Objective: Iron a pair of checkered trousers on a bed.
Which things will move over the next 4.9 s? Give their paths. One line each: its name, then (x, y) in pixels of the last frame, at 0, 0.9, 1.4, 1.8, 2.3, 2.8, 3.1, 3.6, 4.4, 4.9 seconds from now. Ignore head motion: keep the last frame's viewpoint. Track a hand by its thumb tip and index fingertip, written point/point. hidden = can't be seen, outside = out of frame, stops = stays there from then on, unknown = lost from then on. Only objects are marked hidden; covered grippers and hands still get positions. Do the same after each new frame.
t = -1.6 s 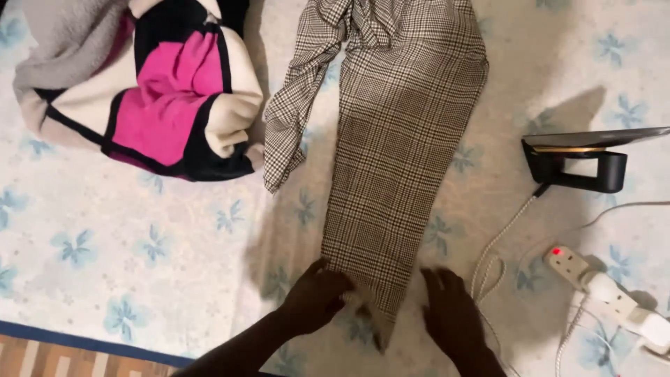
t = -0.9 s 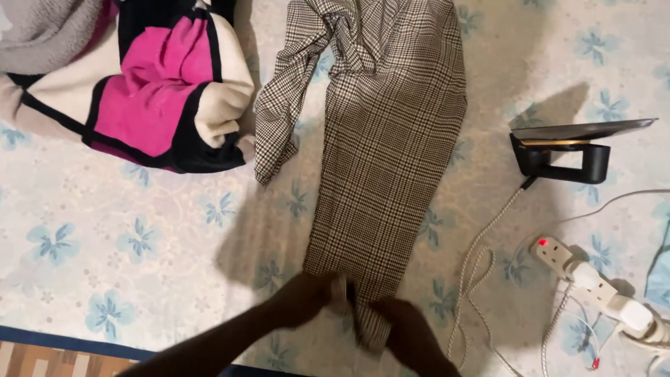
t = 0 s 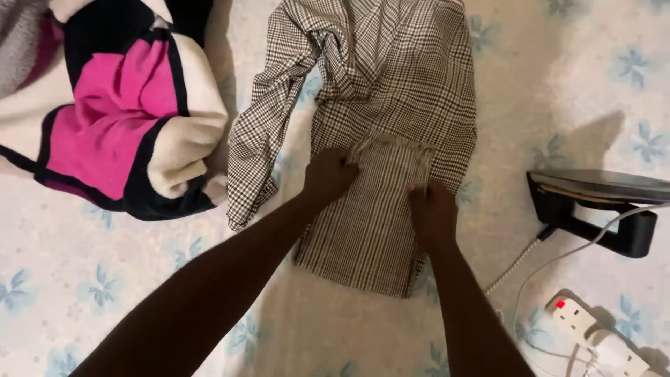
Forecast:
black corded clothes iron: (597, 206) (597, 206) (597, 206) (590, 179) (338, 248) (330, 218) (314, 215) (331, 218) (383, 182) (378, 241)
left hand: (366, 162)/(348, 164) (314, 237)/(304, 233) (380, 271)/(391, 233) (371, 268)/(372, 226) (298, 225)/(304, 196) (287, 221)/(297, 196) (282, 217)/(292, 194) (288, 224)/(297, 202) (300, 231)/(303, 201) (340, 222)/(347, 192)
right hand: (412, 183)/(426, 201) (422, 271)/(423, 277) (489, 258)/(513, 258) (582, 195)/(604, 206) (338, 238)/(355, 246) (331, 198)/(347, 216) (317, 194)/(337, 206) (330, 190)/(352, 205) (381, 161)/(404, 174) (376, 230)/(403, 243)

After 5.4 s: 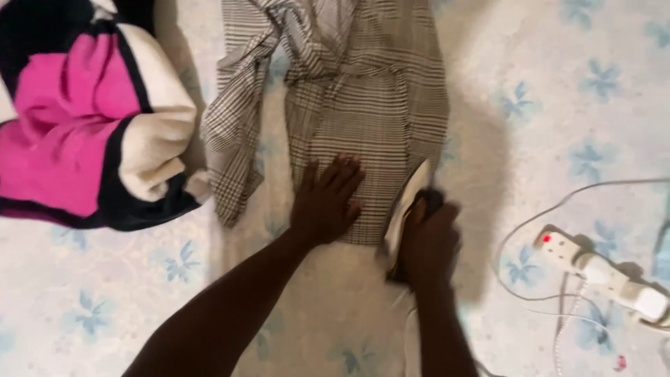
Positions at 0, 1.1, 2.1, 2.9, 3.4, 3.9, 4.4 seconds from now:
black corded clothes iron: (412, 220) (327, 236) (333, 197) (351, 232) (369, 238) (331, 198) (311, 200)
left hand: (360, 203)/(360, 168) (293, 200)/(302, 175) (287, 197)/(296, 174) (298, 216)/(297, 179) (297, 213)/(299, 178) (293, 210)/(296, 176) (292, 205)/(293, 171)
right hand: (413, 208)/(437, 217) (328, 215)/(352, 219) (331, 173)/(335, 192) (363, 204)/(358, 224) (399, 217)/(381, 232) (333, 174)/(348, 189) (305, 177)/(325, 189)

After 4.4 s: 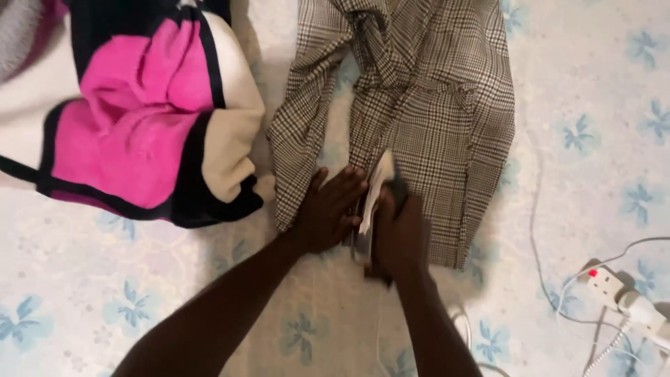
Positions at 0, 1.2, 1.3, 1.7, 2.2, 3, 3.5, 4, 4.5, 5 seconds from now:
black corded clothes iron: (380, 209) (457, 134) (439, 159) (432, 153) (476, 140) (497, 176) (500, 207) (432, 247) (380, 307) outside
left hand: (361, 213)/(363, 179) (407, 127)/(415, 97) (402, 128)/(409, 98) (402, 132)/(405, 99) (410, 128)/(413, 91) (469, 115)/(478, 81) (462, 149)/(465, 114) (370, 192)/(376, 166) (356, 184)/(362, 156) (385, 196)/(374, 153)
right hand: (384, 188)/(398, 201) (459, 107)/(466, 126) (438, 139)/(451, 151) (430, 134)/(439, 150) (478, 126)/(487, 140) (486, 171)/(492, 186) (500, 190)/(503, 205) (446, 223)/(438, 240) (387, 279)/(395, 268) (618, 214)/(652, 210)

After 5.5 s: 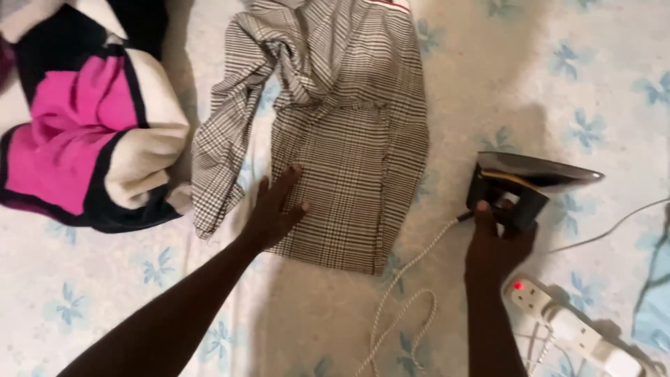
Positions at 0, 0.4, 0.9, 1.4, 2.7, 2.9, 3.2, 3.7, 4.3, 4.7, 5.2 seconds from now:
checkered trousers: (337, 124) (337, 124) (331, 87) (367, 100) (321, 95) (324, 97) (319, 91) (339, 111) (338, 110) (354, 114) (335, 115)
left hand: (307, 204)/(298, 168) (321, 246)/(328, 214) (373, 164)/(378, 153) (323, 75)/(349, 76) (274, 179)/(270, 188) (242, 147)/(265, 168) (243, 191)/(260, 190) (235, 236)/(253, 218) (249, 238)/(244, 251) (239, 252)/(245, 251) (221, 261)/(226, 243)
right hand: (481, 206)/(514, 204) (401, 250)/(411, 255) (384, 238)/(386, 228) (311, 154)/(304, 149) (284, 144)/(287, 150) (370, 123)/(369, 117) (476, 76)/(474, 98) (342, 214)/(350, 211) (344, 244)/(341, 249) (350, 259)/(346, 272) (332, 268)/(337, 250)

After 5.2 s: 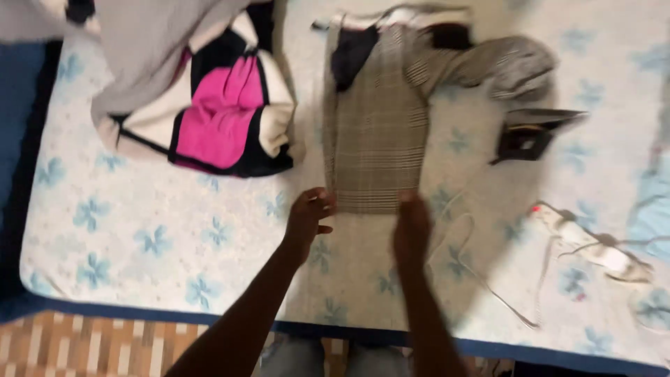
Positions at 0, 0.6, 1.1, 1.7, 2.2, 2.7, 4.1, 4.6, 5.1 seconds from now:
checkered trousers: (396, 105) (396, 105) (396, 105) (396, 105) (396, 105) (396, 105) (402, 110) (396, 108) (443, 152)
black corded clothes iron: (531, 133) (531, 133) (531, 133) (531, 133) (531, 133) (531, 133) (484, 172) (446, 171) (533, 220)
left hand: (328, 199)/(326, 191) (347, 198)/(387, 185) (553, 317)/(548, 283) (598, 306)/(616, 294) (453, 254)/(432, 242) (447, 242)/(452, 246) (348, 187)/(336, 200) (345, 199)/(345, 201) (426, 279)/(429, 288)
right hand: (401, 206)/(403, 196) (358, 221)/(392, 192) (572, 274)/(506, 232) (564, 276)/(553, 250) (507, 262)/(504, 253) (550, 270)/(549, 272) (442, 192)/(450, 184) (425, 197)/(431, 188) (525, 256)/(525, 240)

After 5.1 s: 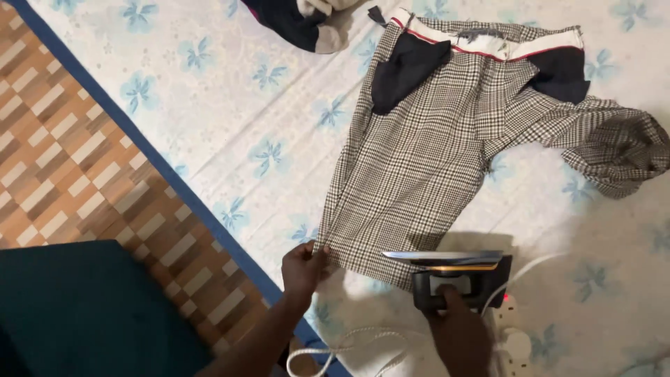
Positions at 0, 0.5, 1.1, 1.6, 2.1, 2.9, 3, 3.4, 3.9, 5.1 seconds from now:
checkered trousers: (445, 141) (453, 144) (451, 157) (456, 171) stops
black corded clothes iron: (455, 276) (416, 288) (392, 287) (399, 296) (419, 306) (383, 292) (395, 273) (373, 247) (347, 267) (408, 273)
left hand: (325, 246)/(322, 255) (339, 250)/(321, 252) (344, 265)/(321, 264) (341, 258)/(320, 253) (350, 260)/(353, 219) (336, 282)/(333, 220) (335, 262)/(325, 221) (325, 222)/(313, 240) (329, 234)/(312, 249) (380, 252)/(378, 215)
right hand: (424, 304)/(440, 293) (398, 303)/(417, 287) (382, 273)/(401, 273) (403, 278)/(425, 289) (422, 293)/(444, 305) (387, 277)/(409, 281) (391, 262)/(410, 274) (366, 236)/(383, 243) (341, 260)/(361, 265) (417, 263)/(429, 276)

